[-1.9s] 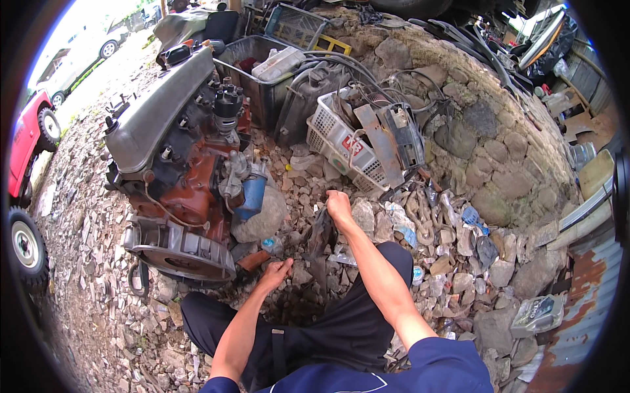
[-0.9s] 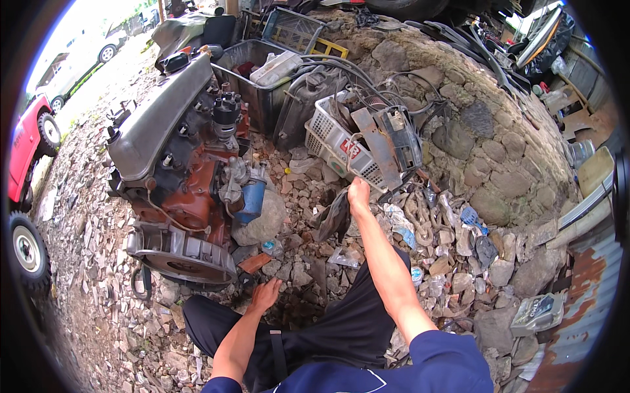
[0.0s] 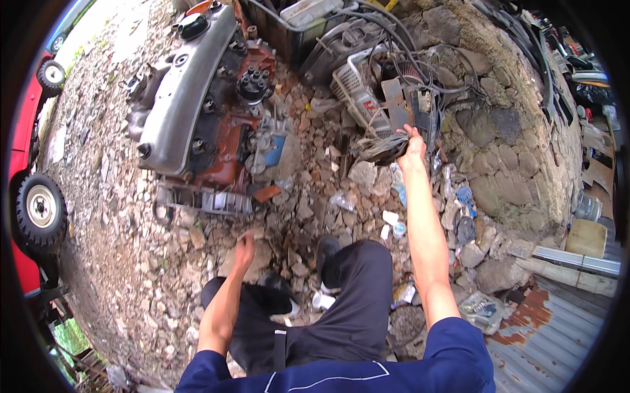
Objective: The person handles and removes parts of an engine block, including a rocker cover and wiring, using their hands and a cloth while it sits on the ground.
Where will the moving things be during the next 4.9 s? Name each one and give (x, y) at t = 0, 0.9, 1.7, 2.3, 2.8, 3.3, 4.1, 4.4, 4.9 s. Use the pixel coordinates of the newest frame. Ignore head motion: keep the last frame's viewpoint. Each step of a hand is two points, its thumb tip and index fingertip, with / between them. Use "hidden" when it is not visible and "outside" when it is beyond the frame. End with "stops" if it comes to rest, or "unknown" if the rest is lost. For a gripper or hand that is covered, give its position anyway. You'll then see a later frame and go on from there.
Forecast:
dirty gray cloth rag: (382, 149) (320, 312) (236, 208) (217, 70) (199, 72) (214, 82) (237, 49) (248, 29) (230, 50)
left hand: (249, 232)/(249, 238) (222, 315)/(199, 294) (241, 208)/(252, 208) (172, 89)/(160, 94) (187, 93)/(176, 95) (191, 88)/(178, 96) (185, 96)/(172, 101) stops
right hand: (417, 127)/(405, 122) (392, 234)/(355, 243) (189, 244)/(228, 173) (225, 55)/(236, 61) (199, 70)/(209, 67) (217, 82)/(221, 80) (224, 52)/(233, 57) (237, 32)/(243, 36) (218, 63)/(229, 54)

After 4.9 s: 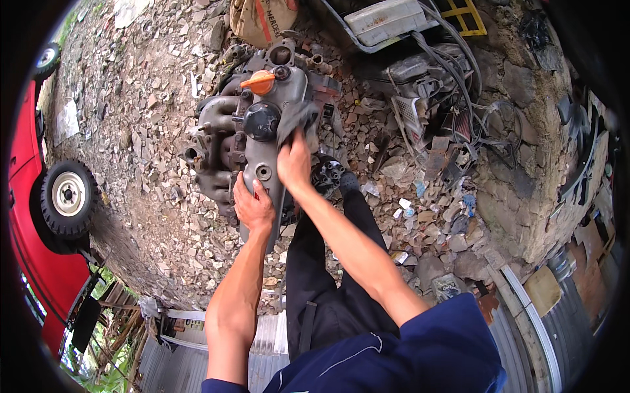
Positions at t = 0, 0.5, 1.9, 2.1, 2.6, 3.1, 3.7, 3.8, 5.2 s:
dirty gray cloth rag: (296, 120) (286, 222) (302, 117) (304, 120) (296, 212) (311, 263) (258, 284) (254, 284) hidden
left hand: (256, 180)/(239, 173) (254, 172)/(237, 165) (255, 174)/(238, 169) (257, 177)/(238, 170) (257, 176)/(238, 170) (274, 194)/(258, 177) (255, 293)/(256, 286) (247, 294)/(255, 288) (246, 194)/(246, 192)
right hand: (288, 144)/(295, 122) (274, 238)/(276, 226) (299, 121)/(308, 109) (301, 129)/(308, 115) (283, 225)/(285, 213) (313, 268)/(318, 252) (301, 280)/(293, 268) (301, 274)/(294, 264) (257, 174)/(298, 164)

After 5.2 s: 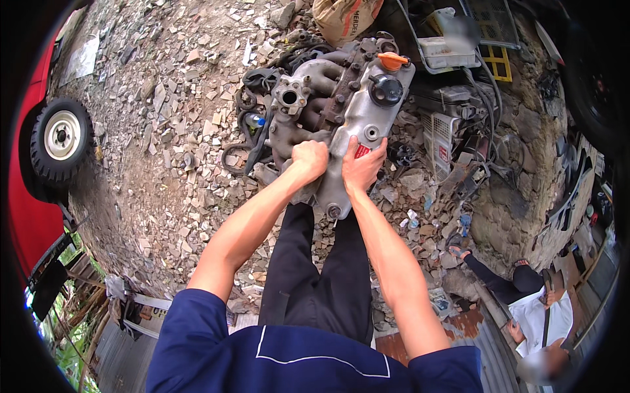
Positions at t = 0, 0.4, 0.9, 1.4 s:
dirty gray cloth rag: hidden (312, 154) (315, 144) (319, 141)

